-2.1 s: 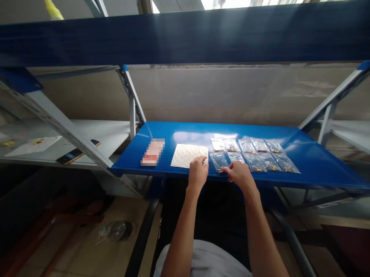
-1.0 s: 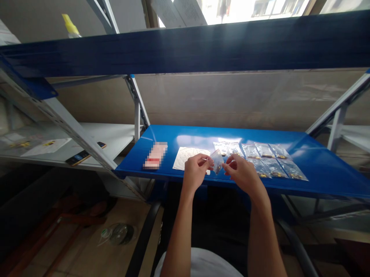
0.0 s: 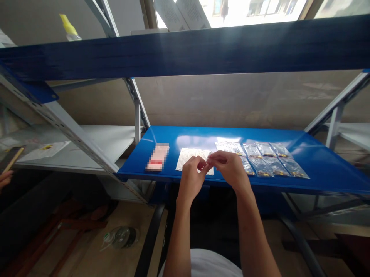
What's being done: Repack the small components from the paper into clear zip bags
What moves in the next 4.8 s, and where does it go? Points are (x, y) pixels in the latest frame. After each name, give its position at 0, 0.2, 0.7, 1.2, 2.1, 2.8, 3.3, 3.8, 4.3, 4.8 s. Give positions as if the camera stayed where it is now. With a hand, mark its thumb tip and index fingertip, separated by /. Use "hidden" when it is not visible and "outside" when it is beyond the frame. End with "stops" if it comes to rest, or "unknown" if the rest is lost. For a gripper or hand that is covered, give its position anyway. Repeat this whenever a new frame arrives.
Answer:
small clear zip bag: (206, 162) (208, 166) (216, 165) (208, 168) (203, 159) (191, 149) (183, 145) (184, 144) (195, 138) (191, 137)
left hand: (212, 163)/(207, 169) (216, 167)/(208, 173) (217, 165)/(214, 167) (205, 163)/(207, 168) (198, 159)/(197, 153) (186, 151)/(183, 143) (188, 155)/(187, 148) (186, 153)/(186, 147) (191, 141)/(190, 136) (187, 134)/(188, 128)
right hand: (209, 160)/(208, 160) (208, 162)/(208, 166) (215, 161)/(215, 168) (210, 165)/(209, 170) (210, 154)/(208, 153) (195, 144)/(199, 151) (186, 149)/(189, 149) (190, 144)/(193, 146) (199, 137)/(201, 139) (196, 142)/(195, 135)

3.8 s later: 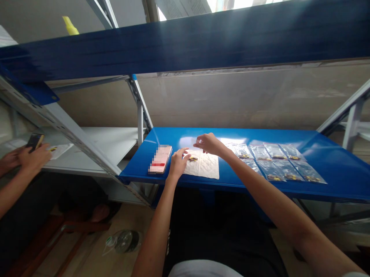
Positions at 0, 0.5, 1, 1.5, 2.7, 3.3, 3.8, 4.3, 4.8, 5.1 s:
small clear zip bag: (188, 145) (199, 139) (195, 138) (195, 141) stops
small clear zip bag: (232, 148) (232, 148) (232, 148) (232, 148) (231, 154) (225, 158) (222, 157) (226, 161) (229, 162) (226, 166)
left hand: (189, 154)/(190, 149) (195, 143)/(194, 137) (191, 135)/(191, 128) (193, 141)/(193, 136) (219, 171)/(222, 166) (221, 156)/(217, 149) (212, 159)/(212, 155) (225, 160)/(225, 161) (222, 164)/(222, 169) (212, 164)/(216, 165)
right hand: (194, 146)/(198, 148) (204, 139)/(205, 140) (200, 143)/(199, 136) (197, 144)/(194, 141) (230, 160)/(226, 155) (230, 159)/(227, 160) (226, 160)/(223, 161) (220, 159)/(221, 160) (226, 165)/(225, 170) (228, 165)/(229, 171)

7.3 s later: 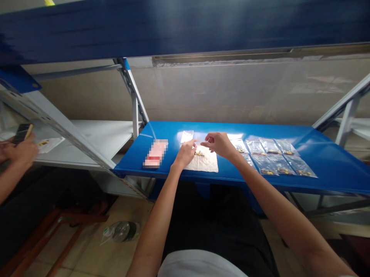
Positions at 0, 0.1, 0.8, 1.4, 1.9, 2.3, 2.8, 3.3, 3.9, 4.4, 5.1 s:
small clear zip bag: (199, 145) (200, 145) (210, 145) (205, 135) (201, 139) (202, 136) stops
small clear zip bag: (247, 160) (247, 160) (247, 160) (247, 160) (247, 160) (247, 160) (242, 162) (242, 165) (235, 150) (229, 156) (226, 161)
left hand: (195, 147)/(200, 141) (196, 146)/(201, 141) (205, 143)/(202, 137) (201, 129)/(201, 122) (197, 139)/(196, 135) (200, 134)/(202, 133) (234, 161)/(236, 155) (234, 162)/(237, 162) (230, 158)/(229, 161) (220, 155)/(220, 159) (216, 159)/(223, 157)
right hand: (201, 144)/(206, 145) (203, 143)/(208, 145) (218, 138)/(222, 138) (209, 138)/(210, 133) (205, 141)/(200, 139) (220, 139)/(214, 137) (245, 170)/(240, 168) (235, 156)/(236, 162) (231, 159)/(229, 156) (226, 160)/(224, 158) (224, 159)/(223, 163)

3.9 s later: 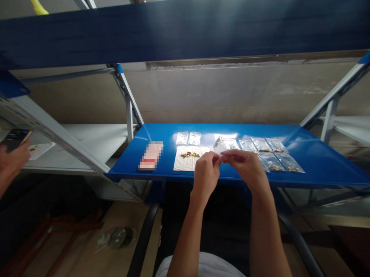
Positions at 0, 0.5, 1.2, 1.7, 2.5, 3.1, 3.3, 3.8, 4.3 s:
small clear zip bag: (220, 148) (214, 154) (214, 158) (210, 152) (210, 156) (203, 143) (202, 143) (202, 144) (208, 142)
left hand: (222, 157)/(222, 160) (213, 155)/(214, 159) (209, 159)/(216, 157) (204, 156)/(206, 147) (203, 159)/(203, 150) (199, 144)/(205, 139) (200, 145)/(204, 142) (200, 145)/(204, 144) (198, 141)/(200, 139)
right hand: (224, 158)/(222, 155) (219, 159)/(217, 157) (217, 158)/(216, 163) (218, 148)/(222, 145) (218, 151)/(218, 158) (209, 141)/(210, 148) (207, 142)/(208, 148) (202, 143)/(207, 146) (217, 137)/(219, 142)

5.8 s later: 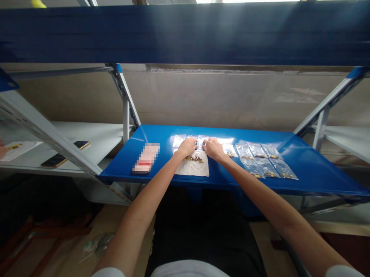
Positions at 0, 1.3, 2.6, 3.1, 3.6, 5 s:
small clear zip bag: (229, 150) (230, 172) (221, 162) (222, 166) (217, 168) (195, 164)
left hand: (198, 147)/(200, 146) (228, 169)/(228, 172) (234, 175)/(222, 159) (227, 169)/(224, 164) (215, 164)/(219, 166) (189, 160)/(188, 157)
right hand: (204, 146)/(204, 145) (227, 162)/(229, 172) (223, 164)/(224, 170) (223, 164)/(224, 170) (219, 163)/(219, 168) (203, 160)/(205, 164)

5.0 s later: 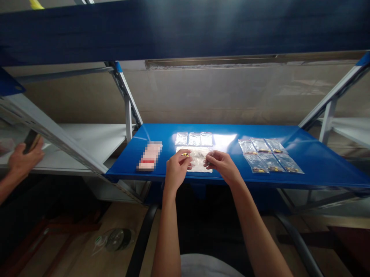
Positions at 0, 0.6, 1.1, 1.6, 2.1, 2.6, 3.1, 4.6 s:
small clear zip bag: (198, 159) (185, 153) (186, 152) (188, 150) (200, 146) (203, 152) (203, 151) (182, 138)
left hand: (192, 157)/(192, 153) (186, 160)/(185, 154) (186, 161)/(186, 158) (187, 161)/(186, 156) (186, 161)/(185, 156) (196, 165)/(198, 166) (182, 159)/(184, 158) (180, 138)/(178, 133)
right hand: (207, 155)/(208, 159) (193, 149)/(190, 154) (189, 152)/(187, 149) (191, 149)/(189, 146) (201, 138)/(203, 140) (209, 149)/(211, 149) (210, 148)/(211, 148) (186, 140)/(186, 135)

